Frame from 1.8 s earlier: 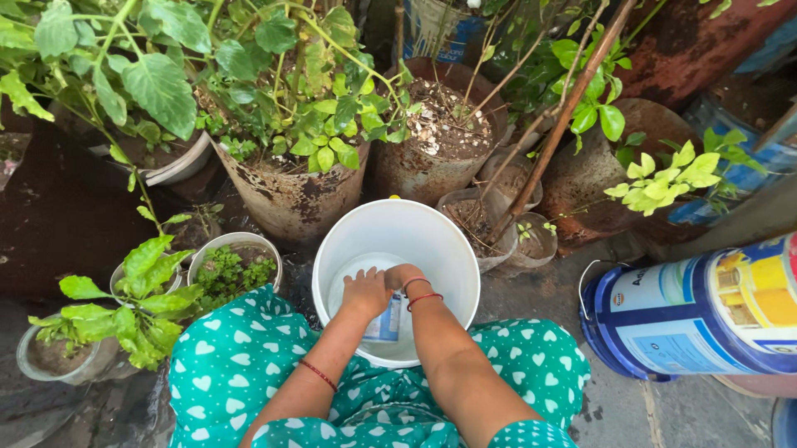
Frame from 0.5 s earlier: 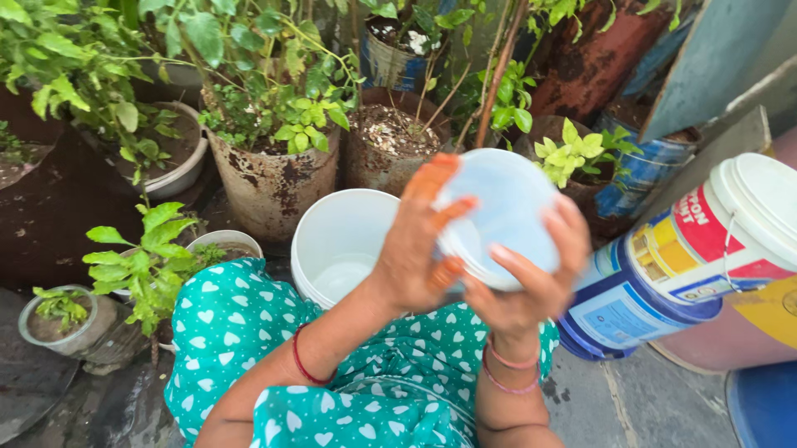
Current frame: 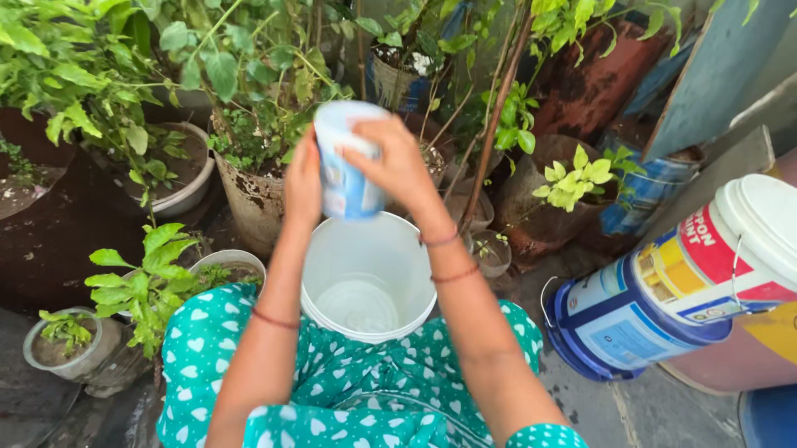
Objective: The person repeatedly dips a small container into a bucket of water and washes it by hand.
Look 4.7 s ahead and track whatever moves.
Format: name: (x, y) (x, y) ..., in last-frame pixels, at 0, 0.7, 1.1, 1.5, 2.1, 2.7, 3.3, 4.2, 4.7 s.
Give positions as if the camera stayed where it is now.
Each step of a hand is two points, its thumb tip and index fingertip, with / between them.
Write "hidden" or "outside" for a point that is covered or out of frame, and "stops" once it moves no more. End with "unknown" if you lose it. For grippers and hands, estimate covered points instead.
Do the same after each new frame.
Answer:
small white plastic container with blue label: (351, 162) (367, 295) (369, 310) (366, 291) (403, 246) (599, 256) (455, 131) (370, 308) (370, 300)
left hand: (311, 145)/(318, 127) (365, 280)/(355, 276) (369, 290)/(361, 281) (356, 268)/(348, 252) (381, 222)/(382, 207) (525, 259)/(568, 223) (448, 80)/(462, 70) (369, 294)/(363, 298) (362, 282)/(362, 281)
right hand: (348, 155)/(358, 131) (361, 283)/(356, 267) (367, 291)/(359, 283) (360, 275)/(357, 262) (401, 242)/(406, 228) (522, 279)/(560, 272) (460, 101)/(474, 78) (359, 288)/(361, 288) (361, 278)/(360, 279)

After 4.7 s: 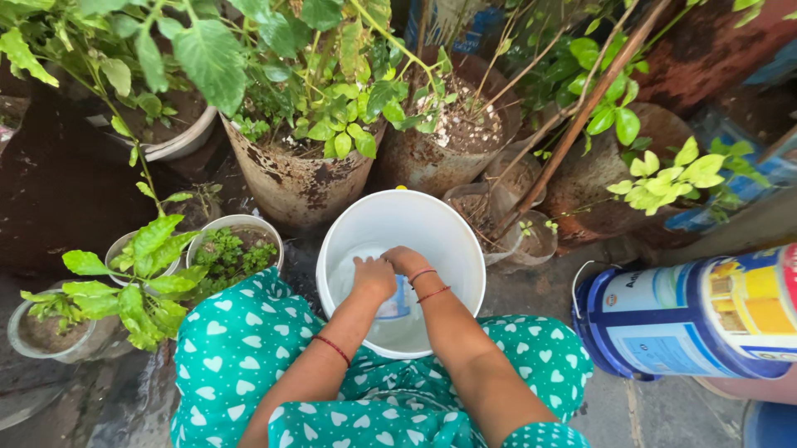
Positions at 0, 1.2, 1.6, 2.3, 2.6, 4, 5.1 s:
small white plastic container with blue label: (392, 295) outside outside (415, 281) (400, 309) (448, 276) (663, 204)
left hand: (385, 277)/(384, 273) outside outside (401, 235)/(401, 231) (396, 291)/(387, 286) (429, 265)/(423, 236) (710, 121)/(722, 98)
right hand: (383, 267)/(381, 267) outside outside (403, 269)/(403, 248) (394, 291)/(385, 279) (442, 273)/(444, 258) (724, 147)/(779, 121)

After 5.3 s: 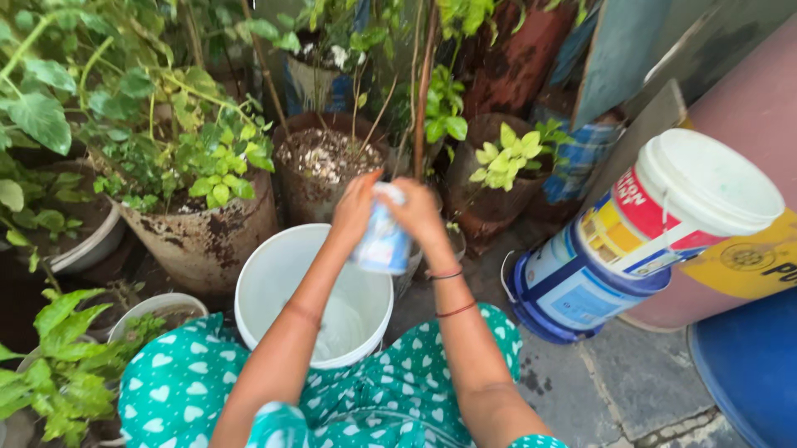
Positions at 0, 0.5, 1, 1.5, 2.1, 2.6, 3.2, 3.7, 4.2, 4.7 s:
small white plastic container with blue label: (384, 231) (334, 320) (332, 333) (327, 319) (337, 277) (412, 266) (577, 301) (437, 201) (324, 316) (329, 331)
left hand: (368, 188)/(377, 175) (326, 308)/(315, 310) (329, 315)/(319, 313) (307, 297)/(303, 286) (322, 253)/(326, 237) (384, 292)/(405, 245) (522, 385)/(571, 351) (431, 150)/(434, 139) (318, 281)/(315, 283) (321, 311)/(312, 310)
right hand: (381, 197)/(389, 194) (325, 314)/(320, 307) (308, 305)/(314, 304) (311, 297)/(311, 297) (330, 264)/(332, 251) (389, 285)/(422, 280) (516, 361)/(576, 346) (439, 163)/(450, 146) (323, 303)/(313, 291) (314, 316)/(314, 310)

